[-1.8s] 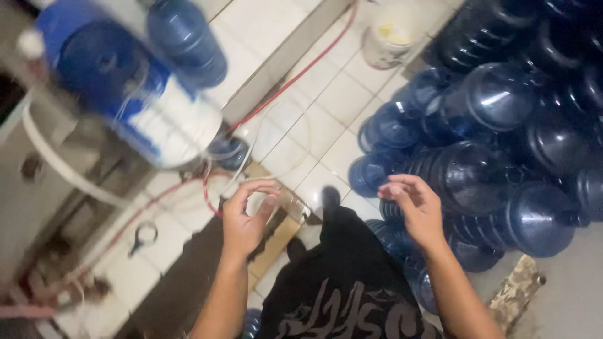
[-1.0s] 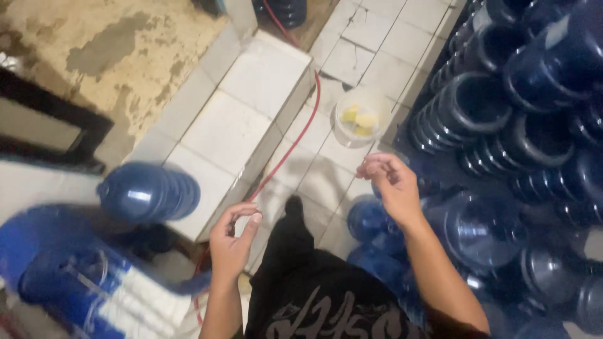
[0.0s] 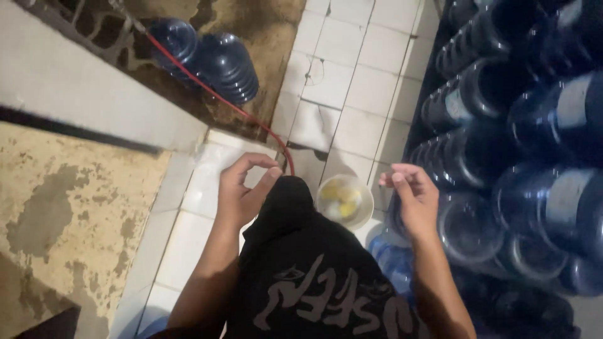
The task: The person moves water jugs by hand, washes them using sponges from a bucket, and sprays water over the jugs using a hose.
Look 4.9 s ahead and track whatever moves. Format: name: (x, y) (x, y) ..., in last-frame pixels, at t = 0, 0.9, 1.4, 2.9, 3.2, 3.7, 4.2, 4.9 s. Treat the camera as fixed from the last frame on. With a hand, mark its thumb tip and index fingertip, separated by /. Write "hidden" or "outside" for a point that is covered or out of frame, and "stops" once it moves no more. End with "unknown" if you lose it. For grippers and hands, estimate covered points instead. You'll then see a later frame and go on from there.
blue water jug: (228, 68) (228, 68) (228, 68) (232, 75) (237, 61) outside outside (398, 23)
blue water jug: (174, 45) (174, 45) (174, 45) (182, 50) (182, 25) outside outside (199, 31)
left hand: (277, 170)/(272, 164) outside outside (213, 43)/(210, 57) (222, 21)/(220, 36) outside outside outside
right hand: (396, 175)/(393, 168) outside outside (171, 34)/(158, 37) outside/(159, 2) outside outside outside

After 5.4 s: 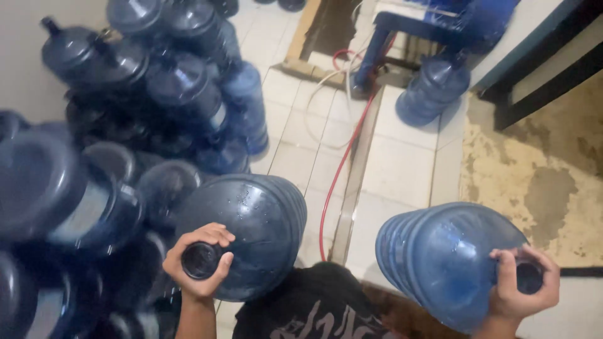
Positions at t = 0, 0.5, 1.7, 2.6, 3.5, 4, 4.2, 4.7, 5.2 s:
blue water jug: (242, 235) (295, 82) outside outside outside stops
blue water jug: (452, 266) (439, 135) outside outside outside stops
left hand: (228, 249)/(216, 237) (302, 72)/(295, 59) outside outside outside outside outside outside outside
right hand: (507, 256)/(520, 258) (468, 114)/(475, 116) outside outside outside outside outside outside outside

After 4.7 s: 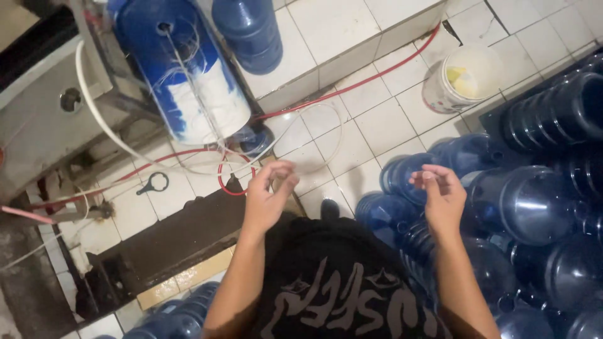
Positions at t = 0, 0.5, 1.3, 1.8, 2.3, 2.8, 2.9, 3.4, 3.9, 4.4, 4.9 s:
blue water jug: (248, 33) (248, 33) (244, 23) (259, 30) (286, 68) (275, 116) (269, 129) (236, 204) (192, 302) outside outside
left hand: (296, 178)/(292, 167) (309, 76)/(309, 71) (218, 35)/(212, 39) (328, 103)/(325, 111) (374, 235)/(369, 243) (346, 333)/(343, 338) outside outside outside outside (331, 338)/outside
right hand: (426, 174)/(424, 168) (429, 96)/(426, 94) outside (262, 24)/(251, 12) (292, 64)/(287, 56) (290, 126)/(282, 116) (277, 142)/(269, 133) (247, 201)/(236, 190) (208, 299)/(184, 301) outside outside

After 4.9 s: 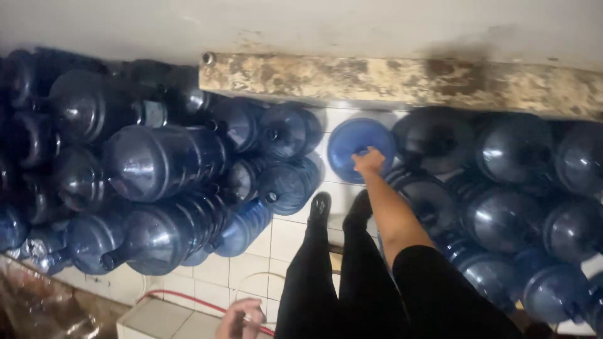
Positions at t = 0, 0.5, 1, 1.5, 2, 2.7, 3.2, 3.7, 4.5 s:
blue water jug: (361, 150) (367, 142) (370, 134) stops
white plastic bucket: hidden hidden (134, 274) (134, 274) (134, 274) (134, 274) (134, 274) (133, 271) (107, 298)
left hand: (258, 316)/(257, 305) (287, 281)/(284, 268) (173, 309)/(168, 287) outside outside outside outside (138, 288)/(138, 292) (113, 320)/(116, 319)
right hand: (353, 155)/(369, 148) (352, 134)/(371, 129) (333, 221)/(331, 201) outside outside outside (81, 296)/(86, 289) (133, 256)/(136, 245) (101, 272)/(106, 269)

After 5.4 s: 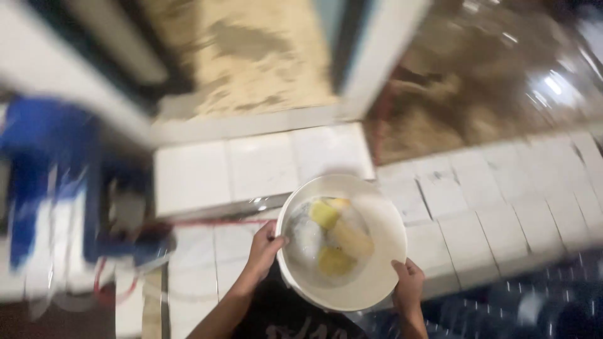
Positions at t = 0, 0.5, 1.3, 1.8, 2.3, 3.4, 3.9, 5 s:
white plastic bucket: (341, 242) (237, 260) (134, 254) (163, 200) (189, 174) (183, 174) stops
yellow and green sponge: (323, 214) (323, 214) (323, 214) (323, 214) (323, 214) (323, 214) (178, 177) (173, 171)
left hand: (285, 240)/(288, 229) (180, 319)/(179, 312) (83, 322)/(85, 315) (119, 244)/(124, 242) (159, 196)/(161, 197) (170, 196)/(151, 189) (187, 209)/(176, 197) (157, 266)/(146, 261)
right hand: (395, 264)/(388, 261) (299, 237)/(295, 234) (184, 215)/(181, 214) (204, 176)/(207, 177) (217, 163)/(222, 165) (198, 174)/(201, 164) (192, 189)/(185, 183) (184, 170)/(183, 171)

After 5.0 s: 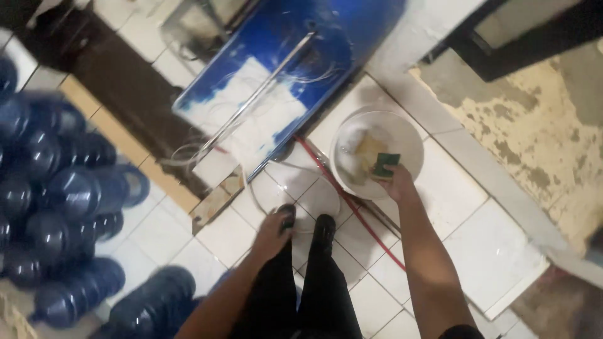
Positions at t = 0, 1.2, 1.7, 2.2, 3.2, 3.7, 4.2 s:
left hand: (290, 231)/(286, 215) outside outside outside outside outside outside
right hand: (388, 165)/(383, 159) (188, 90)/(192, 89) outside outside outside outside outside

